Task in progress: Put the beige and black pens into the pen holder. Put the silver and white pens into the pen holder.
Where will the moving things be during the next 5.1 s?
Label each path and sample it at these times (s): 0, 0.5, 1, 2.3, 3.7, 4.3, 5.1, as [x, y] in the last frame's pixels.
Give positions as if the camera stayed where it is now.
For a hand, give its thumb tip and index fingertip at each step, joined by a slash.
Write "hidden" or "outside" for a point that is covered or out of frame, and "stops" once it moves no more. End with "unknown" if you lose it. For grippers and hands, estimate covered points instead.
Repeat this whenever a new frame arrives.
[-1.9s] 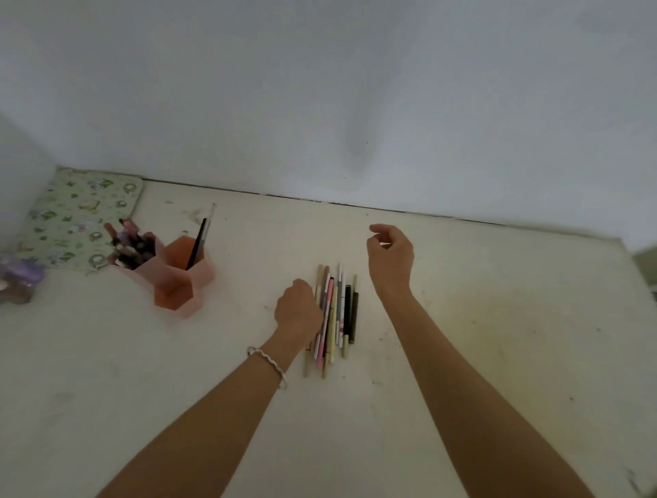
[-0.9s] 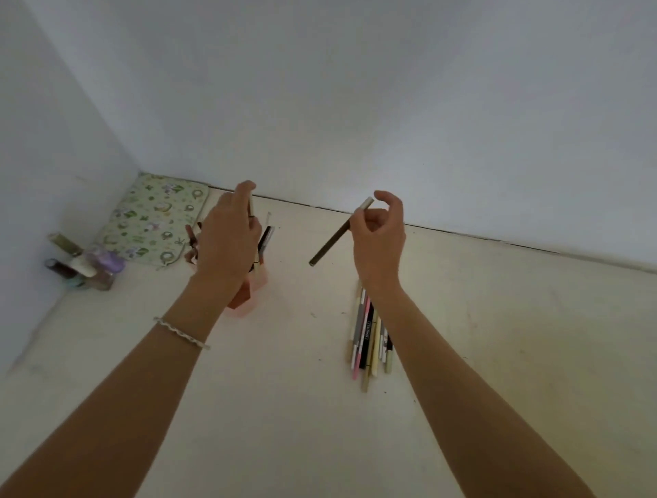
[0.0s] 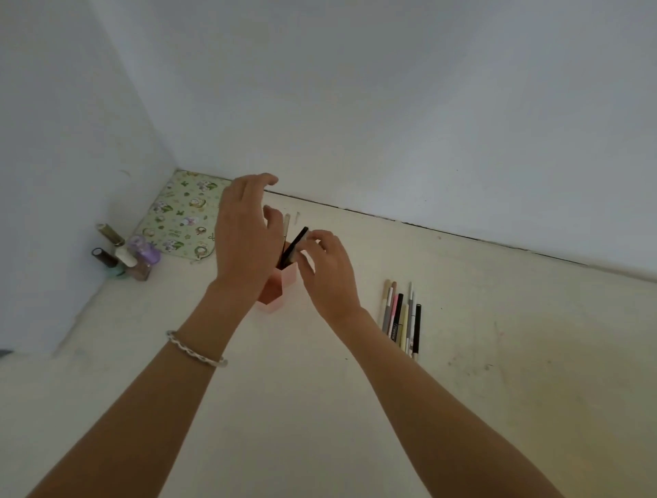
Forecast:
beige pen: [401, 299] [401, 299] [388, 314] [277, 216] [281, 228] stops
black pen with beige end: [417, 331] [417, 331] [417, 331] [356, 240] hidden hidden hidden
silver-gray pen with white tip: [387, 316] [387, 316] [387, 316] [387, 316] [384, 324] [347, 232] [284, 235]
white pen: [413, 323] [413, 323] [413, 323] [413, 323] [413, 323] [431, 311] [294, 248]
left hand: [263, 209]/[269, 180] [384, 309]/[377, 301] [384, 312]/[382, 315] [275, 212]/[280, 177] [380, 306]/[378, 304] [334, 206]/[330, 177] [241, 198]/[249, 170]
right hand: [303, 253]/[300, 244] [448, 273]/[445, 252] [457, 292]/[455, 275] [367, 229]/[381, 207] [455, 297]/[454, 280] [439, 285]/[438, 279] [303, 235]/[305, 220]

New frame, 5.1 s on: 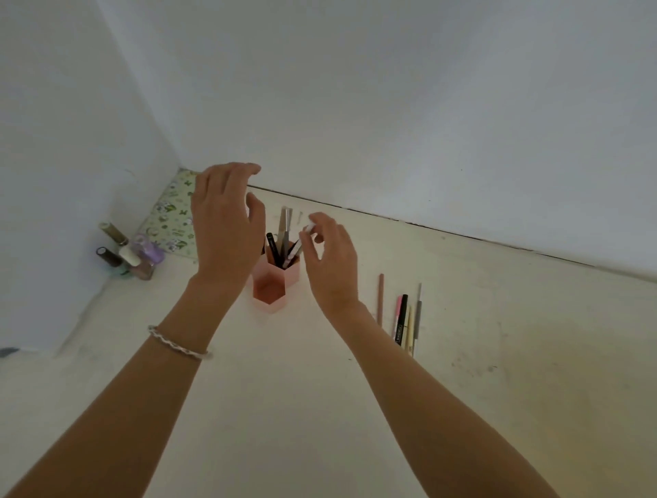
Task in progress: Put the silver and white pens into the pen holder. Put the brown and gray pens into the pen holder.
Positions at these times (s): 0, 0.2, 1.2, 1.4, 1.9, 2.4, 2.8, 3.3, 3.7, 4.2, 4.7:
brown pen: [380, 301] [380, 301] [373, 246] [320, 200] [300, 216] [281, 230] [268, 240] [268, 240] hidden hidden hidden
thin gray pen: [418, 318] [418, 318] [423, 323] [438, 286] [346, 215] [298, 252] hidden hidden hidden hidden hidden
pink pen: [396, 319] [396, 319] [396, 319] [396, 319] [396, 319] [396, 319] [396, 319] [416, 315] [353, 221] [309, 235] [272, 246]
cream-yellow pen: [411, 331] [411, 331] [411, 331] [411, 331] [411, 331] [411, 331] [411, 331] [411, 331] [426, 306] [367, 251] [292, 247]
left hand: [244, 197]/[252, 169] [265, 213]/[275, 189] [383, 229]/[386, 240] [328, 184]/[308, 149] [286, 224]/[284, 221] [274, 212]/[279, 186] [394, 306]/[390, 301] [403, 295]/[397, 272] [332, 200]/[331, 161] [285, 223]/[282, 217] [240, 214]/[248, 186]
right hand: [306, 234]/[307, 219] [320, 247]/[317, 228] [427, 293]/[428, 301] [445, 257]/[446, 262] [370, 192]/[383, 181] [312, 250]/[313, 239] [447, 273]/[445, 253] [449, 305]/[447, 296] [427, 292]/[436, 267] [375, 244]/[392, 217] [297, 242]/[294, 225]

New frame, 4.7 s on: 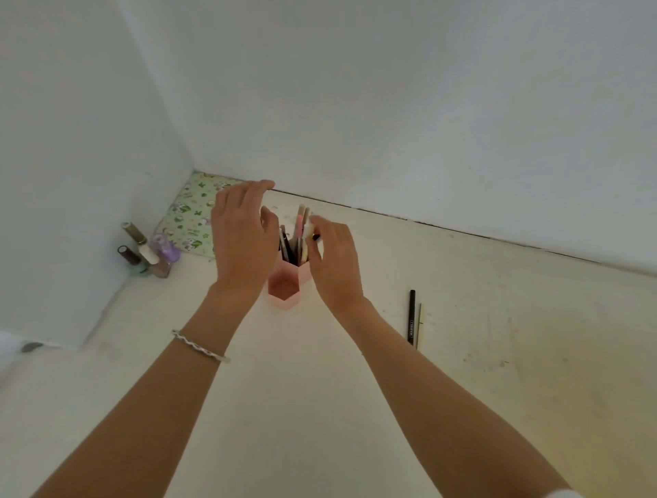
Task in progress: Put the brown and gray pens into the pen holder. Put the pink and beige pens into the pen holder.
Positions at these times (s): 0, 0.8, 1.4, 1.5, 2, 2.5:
cream-yellow pen: [307, 244] [298, 256] stops
black pen with white lettering: [412, 317] [409, 306] [339, 199] [306, 192] [288, 243] [288, 243]
slim gold-beige pen: [419, 328] [419, 328] [422, 276] [419, 242] [335, 214] [305, 232]
left hand: [259, 212]/[266, 184] [411, 315]/[402, 301] [347, 200]/[331, 142] [314, 194]/[299, 139] [268, 202]/[272, 183] [282, 263]/[248, 210]
right hand: [311, 239]/[309, 222] [467, 291]/[462, 270] [421, 257]/[428, 232] [424, 226]/[438, 200] [346, 204]/[361, 184] [279, 300]/[318, 255]

